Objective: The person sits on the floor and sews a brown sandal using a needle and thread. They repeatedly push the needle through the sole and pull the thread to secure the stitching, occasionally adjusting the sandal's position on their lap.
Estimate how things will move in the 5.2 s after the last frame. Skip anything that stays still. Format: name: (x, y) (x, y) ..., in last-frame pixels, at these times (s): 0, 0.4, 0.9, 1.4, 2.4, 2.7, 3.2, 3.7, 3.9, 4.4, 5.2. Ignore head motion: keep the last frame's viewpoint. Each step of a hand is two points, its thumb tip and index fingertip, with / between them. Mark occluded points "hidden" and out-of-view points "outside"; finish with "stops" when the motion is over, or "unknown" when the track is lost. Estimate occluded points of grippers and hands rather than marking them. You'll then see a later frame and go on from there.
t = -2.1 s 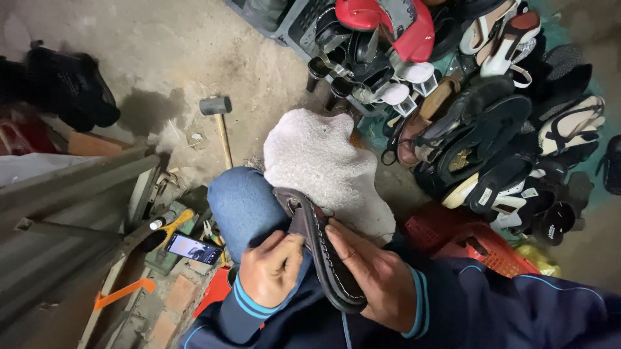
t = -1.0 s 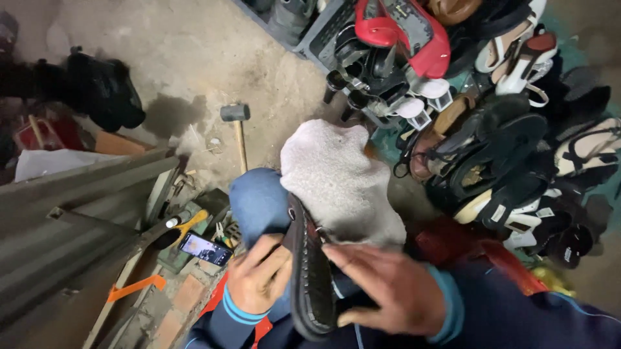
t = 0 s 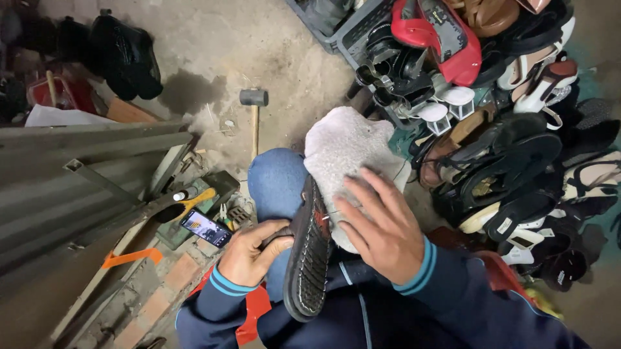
brown sandal: (309, 248) (308, 247) (318, 247) (323, 248) (321, 249) (321, 250) (318, 249) (320, 250) (316, 253) (307, 252) (307, 261)
sewing awl (needle with handle): (277, 236) (278, 236) (297, 226) hidden hidden hidden hidden hidden hidden (281, 250) (274, 261)
dark sewing thread: (336, 211) (352, 217) (351, 213) (333, 217) (336, 215) (337, 215) (333, 213) (330, 216) (329, 222) (393, 218) (401, 217)
left hand: (292, 241)/(294, 227) (292, 240)/(288, 223) (300, 233)/(302, 205) (309, 229)/(307, 219) (308, 231)/(308, 216) (307, 233)/(307, 219) (306, 232)/(306, 219) (306, 232)/(307, 219) (308, 239)/(302, 222) (297, 242)/(278, 245) (285, 266)/(272, 249)
right hand: (340, 220)/(337, 199) (370, 222)/(368, 214) (383, 217)/(367, 209) (342, 224)/(330, 210) (351, 226)/(340, 218) (351, 224)/(339, 216) (348, 223)/(337, 218) (339, 218)/(330, 215) (338, 222)/(329, 221) (313, 236)/(316, 233) (325, 243)/(329, 246)

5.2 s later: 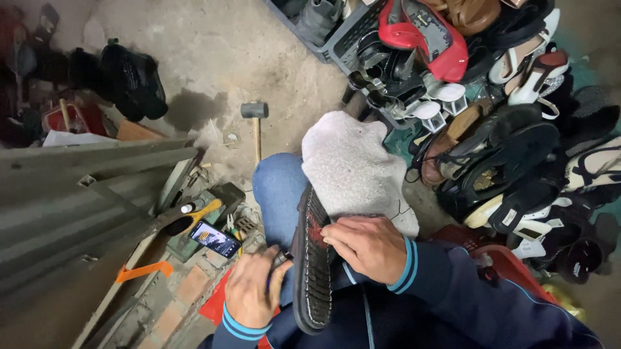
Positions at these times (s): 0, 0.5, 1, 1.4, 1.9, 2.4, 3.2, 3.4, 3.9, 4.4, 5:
brown sandal: (311, 258) (307, 261) (318, 261) (309, 260) (311, 263) (322, 292) (325, 281) (313, 284) (308, 268) (309, 264) (344, 231)
sewing awl (needle with handle): (279, 260) (278, 266) (289, 258) (276, 266) (264, 284) (267, 289) (275, 274) (270, 275) (272, 309) (270, 316) (279, 273)
dark sewing thread: (400, 208) (396, 213) (400, 209) (401, 213) (288, 262) (283, 262) (288, 254) (294, 253) (281, 246) (280, 249) (302, 233)
left hand: (291, 264)/(277, 248) (281, 269)/(294, 260) (303, 253)/(294, 250) (291, 266)/(268, 276) (277, 285)/(262, 295) (279, 289)/(279, 282) (305, 265)/(286, 239) (288, 262)/(294, 265) (289, 290)/(274, 318) (280, 312)/(282, 324) (296, 254)/(284, 251)
right hand: (328, 238)/(331, 241) (323, 246)/(324, 244) (330, 241)/(327, 239) (322, 245)/(317, 228) (345, 323)/(373, 316) (289, 266)/(283, 249) (290, 253)/(296, 249) (285, 261)/(290, 245) (298, 342)/(315, 250) (305, 344)/(325, 237) (379, 277)/(409, 262)

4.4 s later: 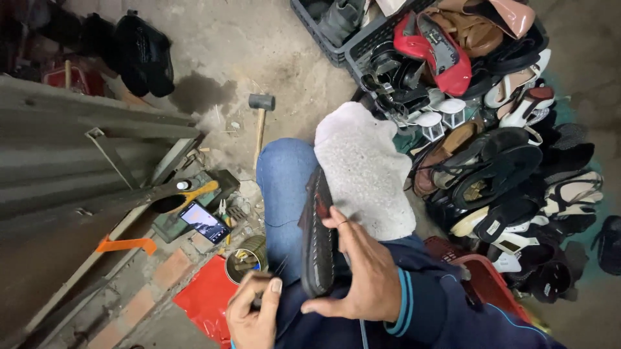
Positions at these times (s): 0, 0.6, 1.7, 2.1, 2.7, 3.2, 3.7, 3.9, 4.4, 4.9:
brown sandal: (316, 233) (353, 209) (339, 223) (337, 223) (335, 219) (361, 217) (375, 214) (381, 211) (335, 209) (333, 212)
sewing awl (needle with handle): (267, 285) (281, 245) (319, 254) (315, 254) (321, 244) (335, 216) (350, 210) (346, 215) (170, 291) (165, 266)
dark sewing thread: (283, 223) (307, 210) (398, 199) (347, 199) hidden hidden hidden hidden (256, 218) (331, 179)
left hand: (277, 282)/(277, 296) (299, 229)/(288, 224) (327, 235)/(327, 245) (326, 237)/(329, 233) (325, 234)/(328, 232) (335, 205)/(326, 213) (339, 204)/(342, 213) (352, 215)/(349, 214) (211, 278)/(213, 293) (187, 242)/(199, 267)
right hand: (304, 309)/(335, 209) (381, 253)/(409, 243) (499, 193)/(487, 190) (353, 211)/(347, 179) (331, 262)/(322, 221) (355, 264)/(386, 214) (373, 259)/(405, 215) (381, 255)/(410, 202) (358, 229)/(350, 187) (441, 184)/(478, 202)

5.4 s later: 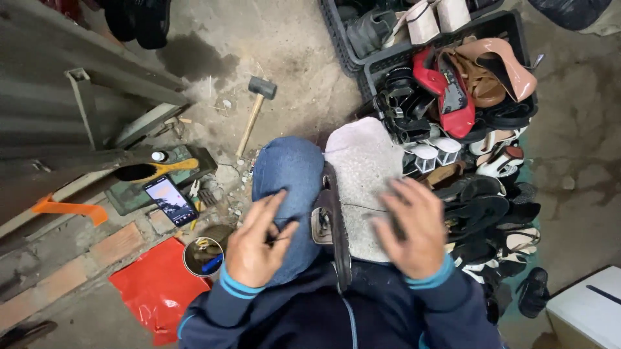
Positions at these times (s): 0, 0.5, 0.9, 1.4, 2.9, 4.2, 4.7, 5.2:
brown sandal: (332, 225) (332, 219) (358, 217) (367, 216) (372, 214) (372, 220) (366, 218) (365, 223)
sewing awl (needle with handle): (272, 236) (322, 260) (354, 263) (370, 263) hidden hidden hidden hidden
left hand: (293, 226)/(285, 193) (323, 253)/(331, 227) (359, 249)/(359, 221) (374, 249)/(372, 223) (352, 247)/(363, 215) (345, 219)/(359, 206) (348, 216)/(357, 211) (345, 218)/(350, 219)
right hand: (372, 217)/(379, 193) (387, 273)/(362, 220) (406, 277)/(388, 248) (392, 269)/(389, 229) (405, 256)/(402, 248) (383, 247)/(386, 213) (379, 255)/(388, 208) (375, 260)/(383, 214)

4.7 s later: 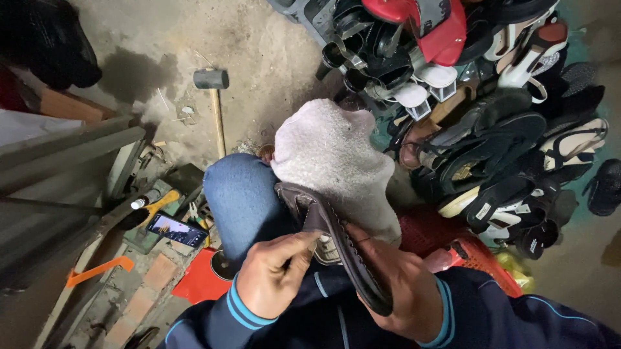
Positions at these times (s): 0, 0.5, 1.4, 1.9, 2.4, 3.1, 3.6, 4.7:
brown sandal: (332, 242) (329, 253) (279, 275) (289, 276) (294, 273) (281, 271) (289, 281) (299, 273)
sewing awl (needle with handle): hidden hidden (242, 276) (258, 267) (255, 267) (252, 267) hidden (279, 264)
dark sewing thread: hidden hidden hidden (309, 251) (308, 243) (380, 234) (386, 233) hidden
left hand: (309, 249)/(321, 236) (303, 255)/(313, 251) (260, 268)/(254, 250) (270, 265)/(261, 254) (276, 255)/(278, 223) (272, 263)/(251, 256) (262, 281)/(261, 300) (289, 266)/(268, 261)
right hand: (354, 285)/(351, 228) (346, 298)/(343, 243) (322, 263)/(331, 261) (329, 266)/(320, 251) (321, 256)/(306, 234) (305, 264)/(295, 264) (313, 273)/(299, 270) (328, 272)/(310, 259)

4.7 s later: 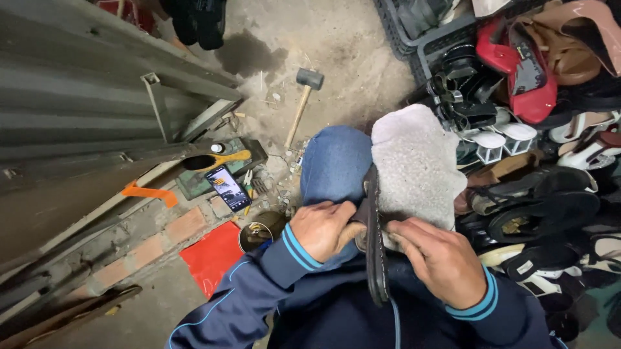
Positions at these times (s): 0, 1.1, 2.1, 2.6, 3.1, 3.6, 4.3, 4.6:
brown sandal: (373, 235) (371, 250) (372, 262) (398, 226) (413, 221) (432, 214) (437, 211) (439, 210)
sewing awl (needle with handle): (355, 222) (301, 240) (306, 237) (343, 289) (341, 264) (374, 267) (364, 238) (379, 226)
dark sewing thread: hidden (335, 230) (334, 222) (322, 237) (328, 232) (329, 227) (390, 208) (400, 210)
left hand: (365, 226)/(345, 218) (320, 241)/(309, 244) (332, 226)/(340, 220) (367, 273)/(343, 289) (359, 248)/(338, 266) (407, 268)/(378, 269) (366, 227)/(383, 206) (395, 218)/(400, 211)
right hand: (402, 241)/(389, 224) (361, 230)/(357, 214) (339, 228)/(346, 220) (418, 260)/(418, 218) (451, 255)/(444, 220) (479, 253)/(474, 216) (487, 249)/(483, 213) (493, 246)/(487, 212)

